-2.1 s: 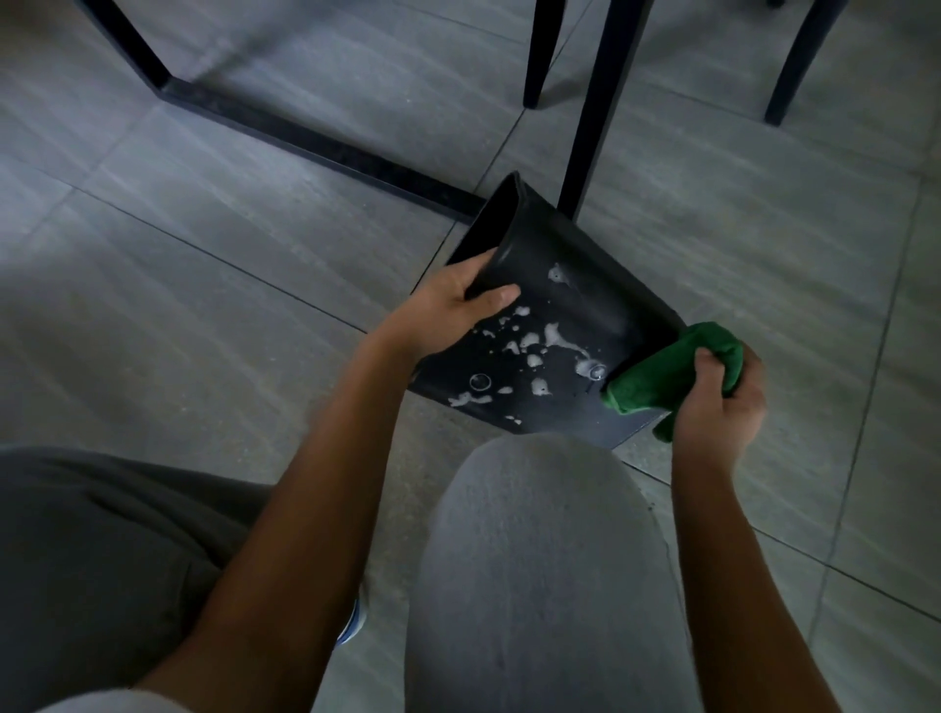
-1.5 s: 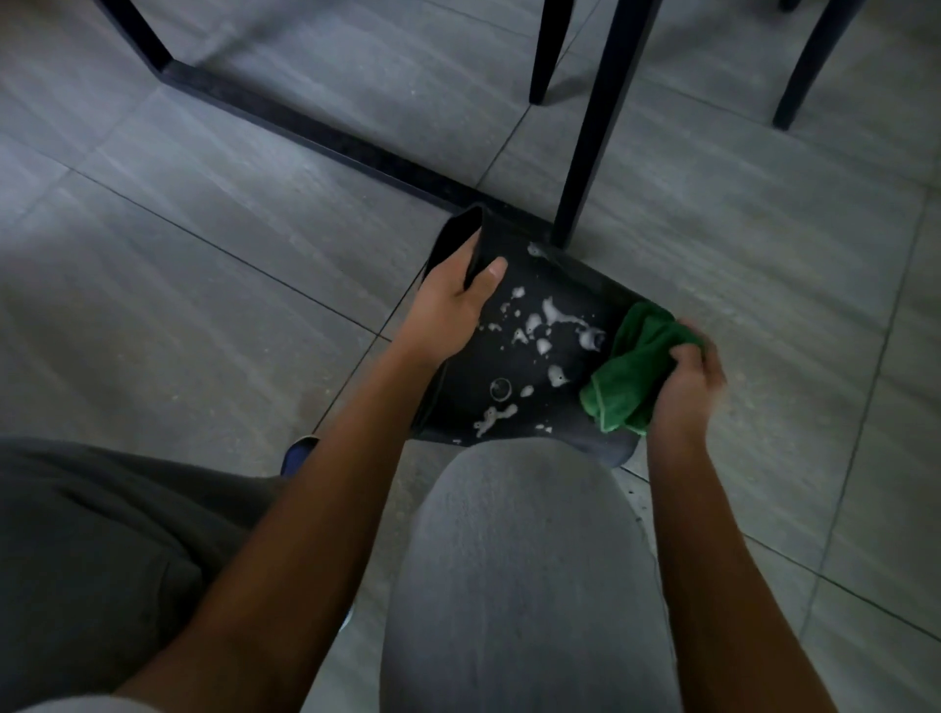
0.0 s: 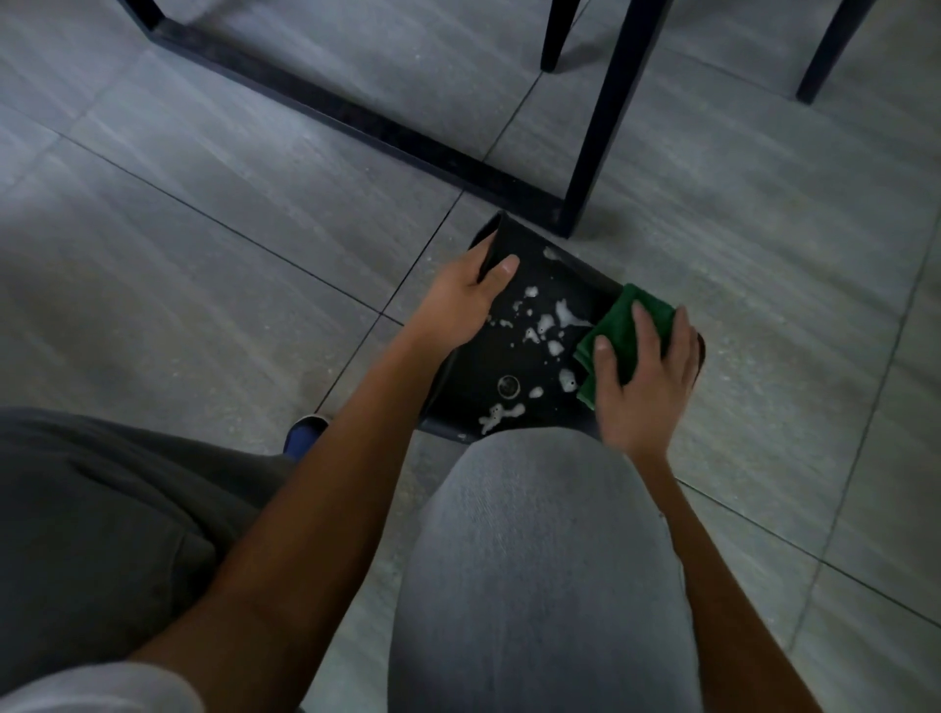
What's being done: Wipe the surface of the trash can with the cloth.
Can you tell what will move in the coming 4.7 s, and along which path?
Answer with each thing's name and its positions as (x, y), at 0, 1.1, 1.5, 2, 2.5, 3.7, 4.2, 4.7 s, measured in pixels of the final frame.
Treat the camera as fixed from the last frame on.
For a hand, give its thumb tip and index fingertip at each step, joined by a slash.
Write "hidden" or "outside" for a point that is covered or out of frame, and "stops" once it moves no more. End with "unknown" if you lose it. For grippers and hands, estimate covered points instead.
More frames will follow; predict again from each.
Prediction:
green cloth: (623, 338) (619, 299) (617, 354) (555, 357) (544, 315) (594, 381) (673, 386) (565, 382)
left hand: (510, 259)/(517, 253) (520, 234)/(507, 197) (501, 227)/(492, 196) (503, 218)/(496, 203) (483, 239)/(495, 235) (486, 257)/(494, 264) (493, 247)/(505, 256) (472, 236)/(488, 250)
right hand: (606, 341)/(639, 309) (605, 296)/(607, 262) (608, 374)/(610, 340) (554, 379)/(549, 343) (503, 322)/(497, 284) (578, 386)/(630, 368) (664, 365)/(692, 340) (553, 390)/(570, 355)

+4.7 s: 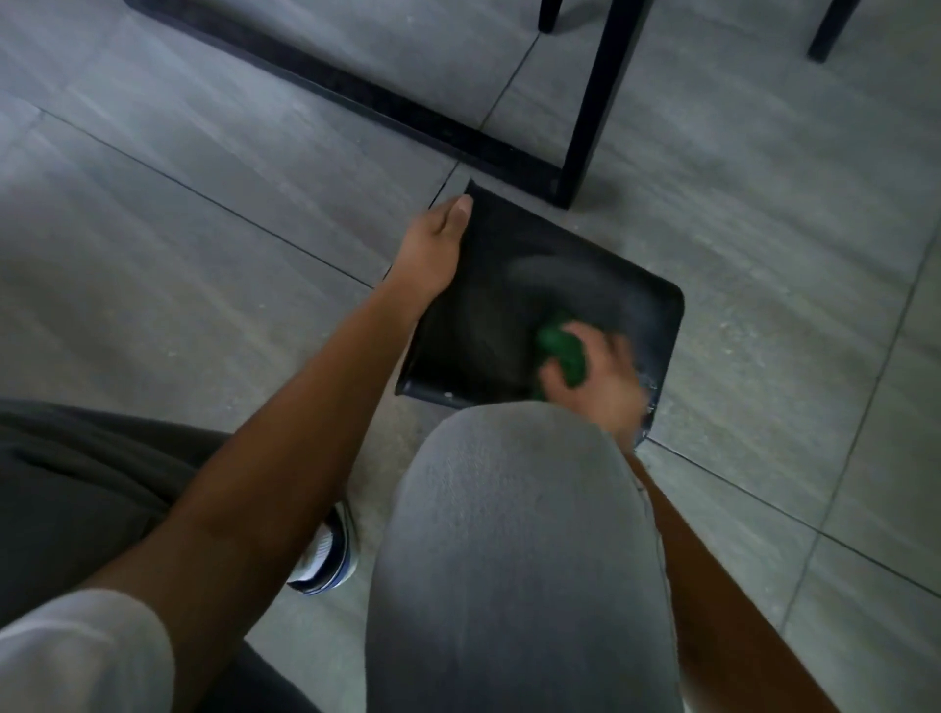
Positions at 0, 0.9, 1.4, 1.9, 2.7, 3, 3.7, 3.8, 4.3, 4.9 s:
black trash can: (532, 313) (553, 321) (537, 315) (557, 318) (555, 315) (540, 304) (547, 306) (549, 306) (563, 275) (570, 261)
green cloth: (563, 356) (499, 319) (613, 309) (643, 301) (509, 320) (652, 366) (664, 406) (674, 390) (645, 350) (634, 346)
left hand: (466, 204)/(483, 220) (492, 208)/(504, 232) (484, 203)/(500, 217) (525, 215)/(531, 235) (497, 203)/(499, 219) (465, 204)/(469, 205) (482, 197)/(476, 191) (486, 207)/(475, 190) (513, 233)/(518, 201) (481, 260)/(491, 220)
right hand: (551, 364)/(568, 328) (478, 317)/(493, 275) (604, 329)/(641, 270) (620, 283)/(632, 258) (462, 355)/(450, 309) (647, 362)/(658, 332) (660, 404)/(675, 379) (671, 386)/(688, 358) (667, 334)/(701, 311) (634, 341)/(672, 312)

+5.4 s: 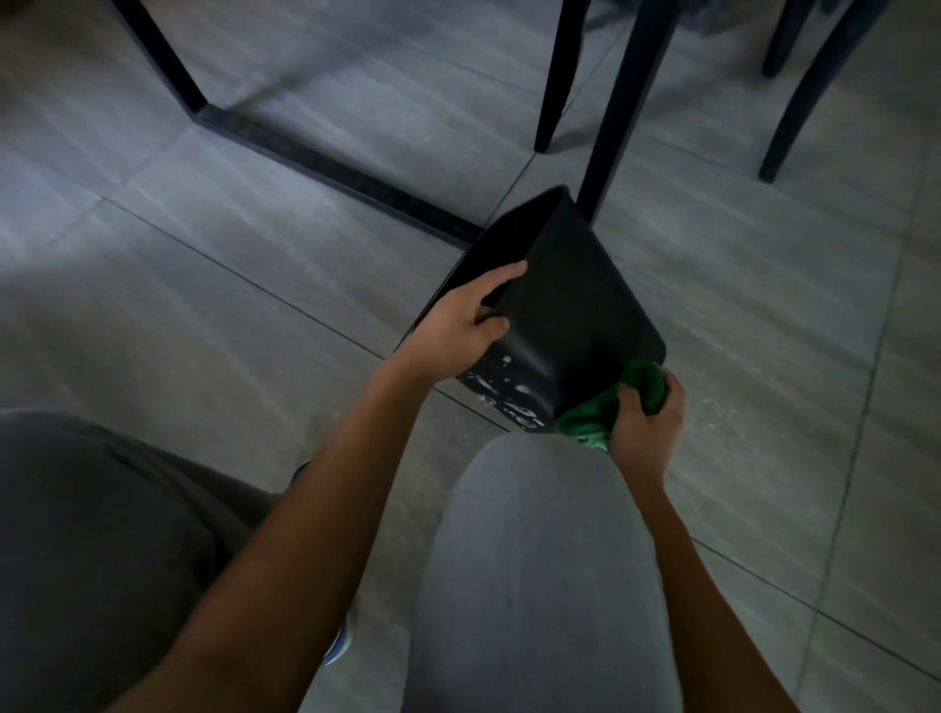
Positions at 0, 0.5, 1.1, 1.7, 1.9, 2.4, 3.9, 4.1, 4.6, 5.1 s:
black trash can: (547, 316) (525, 310) (533, 352) (535, 348) (535, 349) (535, 350) (541, 353) (530, 350) (529, 347) (547, 352)
green cloth: (615, 403) (627, 380) (656, 376) (663, 348) (613, 372) (610, 368) (519, 285) (594, 359) (582, 380) (583, 344)
left hand: (502, 319)/(520, 265) (537, 274)/(562, 219) (502, 261)/(496, 211) (494, 286)/(481, 224) (493, 292)/(480, 233) (491, 274)/(482, 230) (485, 249)/(486, 228) (477, 244)/(480, 221) (479, 239)/(483, 216) (507, 252)/(510, 228)
right hand: (625, 387)/(655, 365) (644, 359)/(663, 346) (677, 358)/(690, 344) (693, 342)/(709, 329) (637, 367)/(657, 364) (624, 368)/(654, 343) (526, 311)/(527, 270) (603, 380)/(607, 344) (589, 403)/(592, 364) (580, 357)/(593, 332)

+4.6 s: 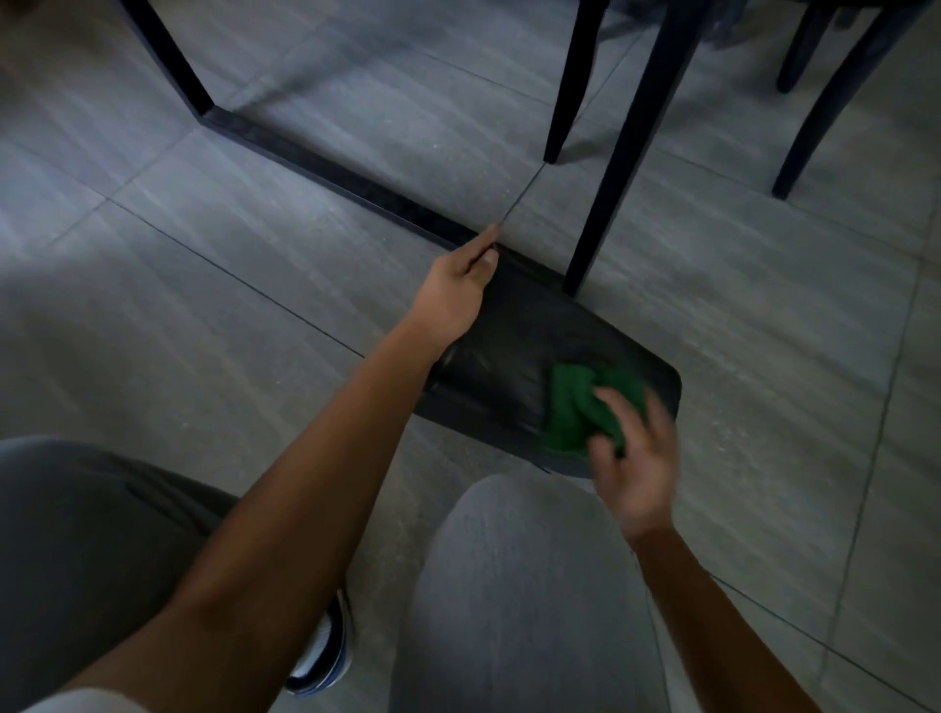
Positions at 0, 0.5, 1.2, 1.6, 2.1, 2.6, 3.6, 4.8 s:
black trash can: (537, 370) (555, 376) (542, 380) (535, 377) (570, 385) (545, 378) (559, 389) (560, 386)
green cloth: (591, 406) (593, 369) (632, 406) (644, 387) (532, 344) (617, 397) (586, 431) (688, 399)
left hand: (488, 258)/(493, 233) (517, 272)/(520, 246) (494, 277)/(502, 249) (488, 280)/(495, 254) (504, 272)/(506, 253) (477, 277)/(480, 259) (465, 317)/(465, 291) (519, 277)/(519, 263)
right hand: (598, 430)/(602, 389) (590, 383)/(604, 356) (623, 391)/(663, 350) (634, 372)/(666, 337) (528, 355)/(545, 316) (609, 398)/(626, 372) (578, 434)/(604, 399) (686, 346)/(705, 320)

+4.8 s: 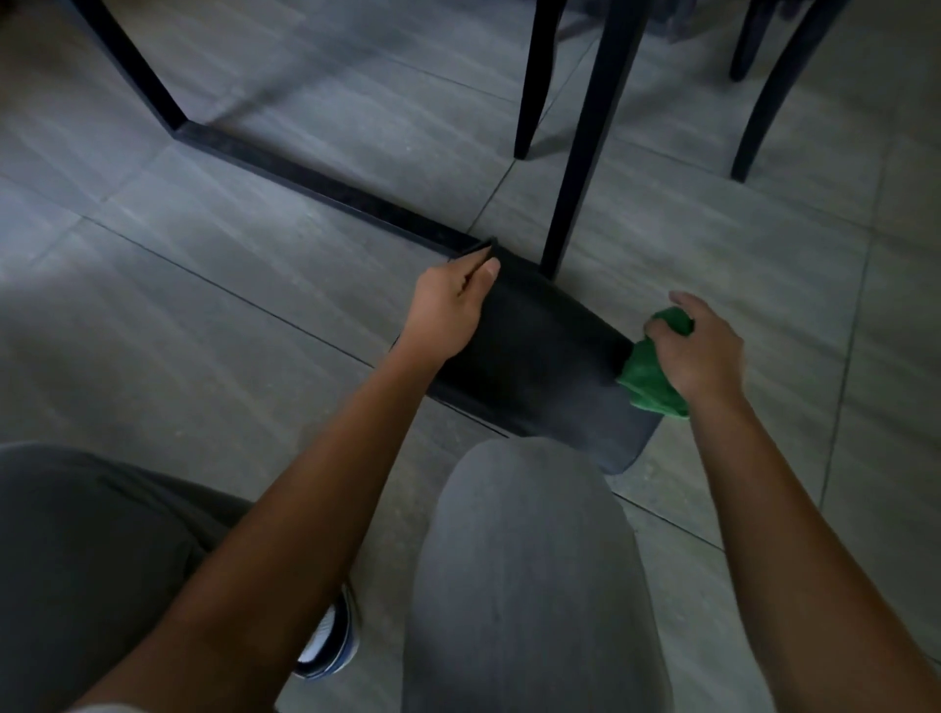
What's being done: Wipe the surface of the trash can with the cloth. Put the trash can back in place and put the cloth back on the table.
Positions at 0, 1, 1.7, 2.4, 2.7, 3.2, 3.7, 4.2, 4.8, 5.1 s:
black trash can: (537, 360) (516, 320) (533, 313) (527, 292) stops
green cloth: (657, 368) (625, 306) (657, 319) (622, 204) outside hidden hidden hidden hidden outside
left hand: (491, 262)/(491, 250) (419, 327)/(430, 342) (429, 264)/(423, 308) (434, 133)/(442, 149) outside unknown
right hand: (651, 318)/(668, 294) (593, 260)/(606, 217) (639, 284)/(649, 260) (644, 129)/(673, 110) outside unknown

